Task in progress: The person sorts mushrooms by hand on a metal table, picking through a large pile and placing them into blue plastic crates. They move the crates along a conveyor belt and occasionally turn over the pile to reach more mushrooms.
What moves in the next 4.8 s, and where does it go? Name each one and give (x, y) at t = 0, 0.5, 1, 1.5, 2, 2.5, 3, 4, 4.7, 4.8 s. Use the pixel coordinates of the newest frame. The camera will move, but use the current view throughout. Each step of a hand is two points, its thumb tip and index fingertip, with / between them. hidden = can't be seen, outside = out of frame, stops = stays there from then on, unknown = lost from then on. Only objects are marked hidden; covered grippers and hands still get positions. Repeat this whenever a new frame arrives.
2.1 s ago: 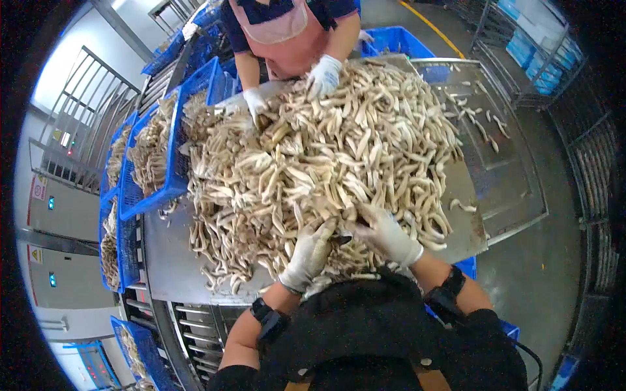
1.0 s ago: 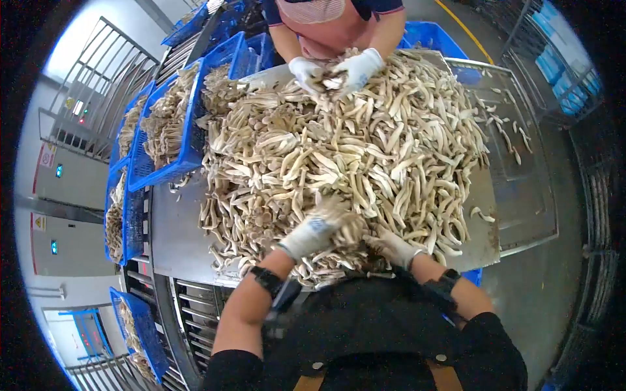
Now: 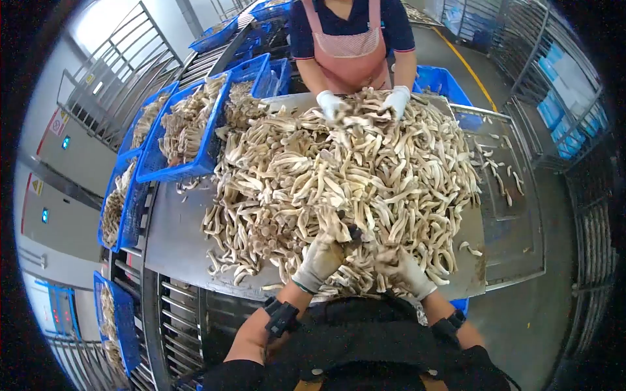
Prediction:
mushroom cluster: (335, 227) (330, 231) (363, 241) (361, 237) (351, 229) (354, 229) hidden hidden hidden hidden
mushroom cluster: hidden hidden hidden hidden hidden hidden hidden (340, 217) (355, 201) (357, 198)
left hand: (335, 232)/(342, 217) (350, 247)/(351, 232) (362, 254)/(363, 229) (363, 251)/(361, 228) (353, 250)/(354, 237) (361, 235)/(366, 230) (363, 214)/(353, 197) (340, 223)/(354, 215) (358, 210)/(361, 201) (348, 205)/(355, 201)
right hand: (379, 270)/(384, 246) (370, 250)/(370, 234) (372, 243)/(372, 229) (376, 239)/(371, 224) (385, 234)/(383, 223) (377, 231)/(375, 221) (389, 270)/(379, 263) (381, 231)/(378, 215) (375, 216)/(372, 194) (379, 210)/(375, 190)

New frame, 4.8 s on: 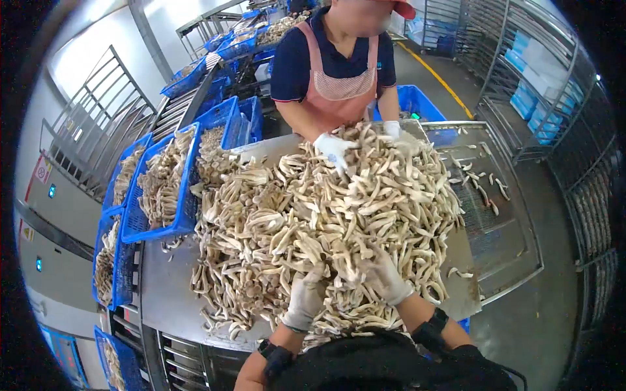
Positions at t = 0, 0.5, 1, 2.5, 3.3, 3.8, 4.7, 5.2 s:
mushroom cluster: (331, 259) (321, 255) (313, 247) hidden hidden hidden hidden hidden
left hand: (323, 268)/(330, 262) (333, 262)/(337, 255) (324, 253)/(331, 250) (330, 290)/(329, 283) (319, 276)/(313, 261) (319, 318)/(303, 309) (281, 324)/(280, 314) (344, 293)/(348, 284)
right hand: (354, 269)/(349, 246) (351, 257)/(351, 238) (357, 248)/(362, 231) (369, 277)/(367, 266) (363, 260)/(372, 239) (336, 327)/(330, 325) (331, 328)/(328, 316) (381, 271)/(381, 267)

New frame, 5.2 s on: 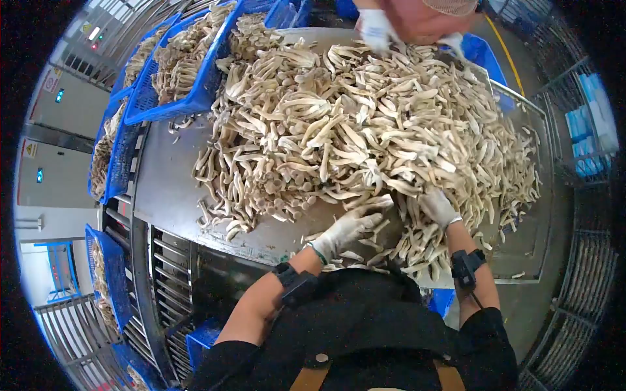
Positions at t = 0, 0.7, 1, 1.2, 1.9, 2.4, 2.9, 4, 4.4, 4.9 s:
mushroom cluster: hidden (355, 214) (349, 217) (334, 215) hidden hidden hidden hidden hidden hidden
mushroom cluster: hidden hidden hidden hidden (335, 151) (342, 192) (325, 202) (332, 217) (361, 227) hidden
left hand: (382, 216)/(386, 207) (353, 236)/(356, 229) (359, 227)/(361, 220) (353, 235)/(358, 231) (335, 194)/(340, 189) (348, 199)/(360, 195) (331, 219)/(339, 211) (353, 232)/(357, 219) (371, 242)/(377, 222) (344, 238)/(339, 195)
right hand: (418, 204)/(419, 199) (367, 231)/(366, 218) (370, 232)/(372, 212) (372, 230)/(373, 211) (345, 159)/(359, 137) (385, 207)/(389, 194) (375, 218)/(377, 202) (383, 226)/(377, 209) (385, 225)/(381, 204) (400, 219)/(405, 200)

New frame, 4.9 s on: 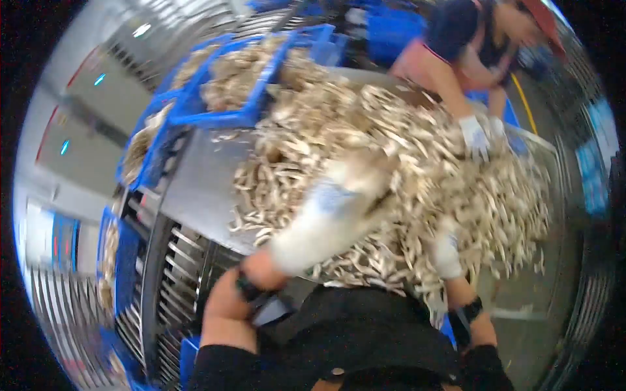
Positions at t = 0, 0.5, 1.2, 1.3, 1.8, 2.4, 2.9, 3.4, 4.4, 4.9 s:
large mushroom clump: hidden (329, 164) (296, 193) (276, 182) (258, 180) stops
mushroom cluster: hidden hidden hidden hidden (318, 194) (312, 211) (306, 219) (299, 212) (309, 236) (315, 238)
left hand: (384, 216)/(384, 182) (403, 343)/(491, 295) (309, 224)/(324, 214) (290, 212)/(299, 203) (308, 205)/(321, 196) (312, 233)/(314, 215) (303, 237)/(311, 231) (300, 225)/(306, 219) (309, 235)/(317, 233) (313, 238)/(319, 238)
right hand: (419, 236)/(424, 221) (394, 234)/(398, 226) (355, 206)/(362, 183) (345, 204)/(352, 185) (333, 208)/(336, 195) (317, 230)/(327, 210) (313, 226)/(315, 220) (317, 226)/(323, 214) (310, 233)/(312, 221) (312, 231)/(315, 232)

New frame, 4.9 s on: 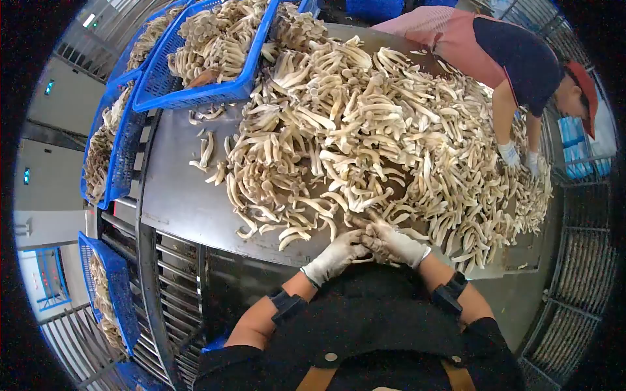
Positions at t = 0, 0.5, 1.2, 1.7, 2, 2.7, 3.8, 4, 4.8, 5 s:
mushroom cluster: hidden hidden hidden hidden hidden hidden (377, 162) (377, 186) (376, 191) (376, 207)
left hand: (371, 242)/(372, 239) (367, 197)/(366, 202) (358, 212)/(361, 209) (347, 214)/(348, 214) (347, 221)/(345, 213) (366, 212)/(365, 193) (350, 205)/(344, 189) (363, 201)/(355, 192) (382, 212)/(378, 193) (378, 227)/(379, 209)
right hand: (366, 233)/(364, 231) (377, 206)/(373, 204) (379, 215)/(379, 196) (407, 211)/(413, 180) (418, 210)/(423, 188) (390, 208)/(389, 188) (391, 181)/(398, 156) (387, 207)/(391, 183) (387, 211)/(391, 185) (394, 221)/(387, 195)

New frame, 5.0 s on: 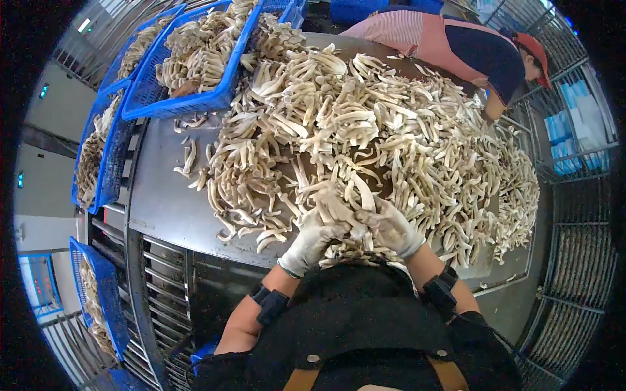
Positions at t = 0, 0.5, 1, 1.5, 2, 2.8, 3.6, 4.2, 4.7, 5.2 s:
mushroom cluster: (342, 205) (338, 210) (341, 211) (343, 217) (321, 208) (360, 240) (356, 213) (350, 212) (336, 219) (379, 230)
left hand: (346, 225)/(347, 208) (343, 218)/(337, 194) (339, 218)/(332, 195) (345, 222)/(345, 209) (324, 216)/(326, 208) (364, 252)/(364, 256) (363, 225)/(361, 221) (357, 227)/(359, 226) (342, 230)/(345, 221) (380, 245)/(379, 243)
right hand: (359, 218)/(353, 194) (363, 210)/(366, 192) (363, 224)/(364, 197) (358, 221)/(356, 206) (457, 292)/(460, 285) (380, 260)/(380, 245) (433, 193)/(441, 186) (433, 189)/(442, 192) (439, 226)/(436, 213) (380, 241)/(387, 225)

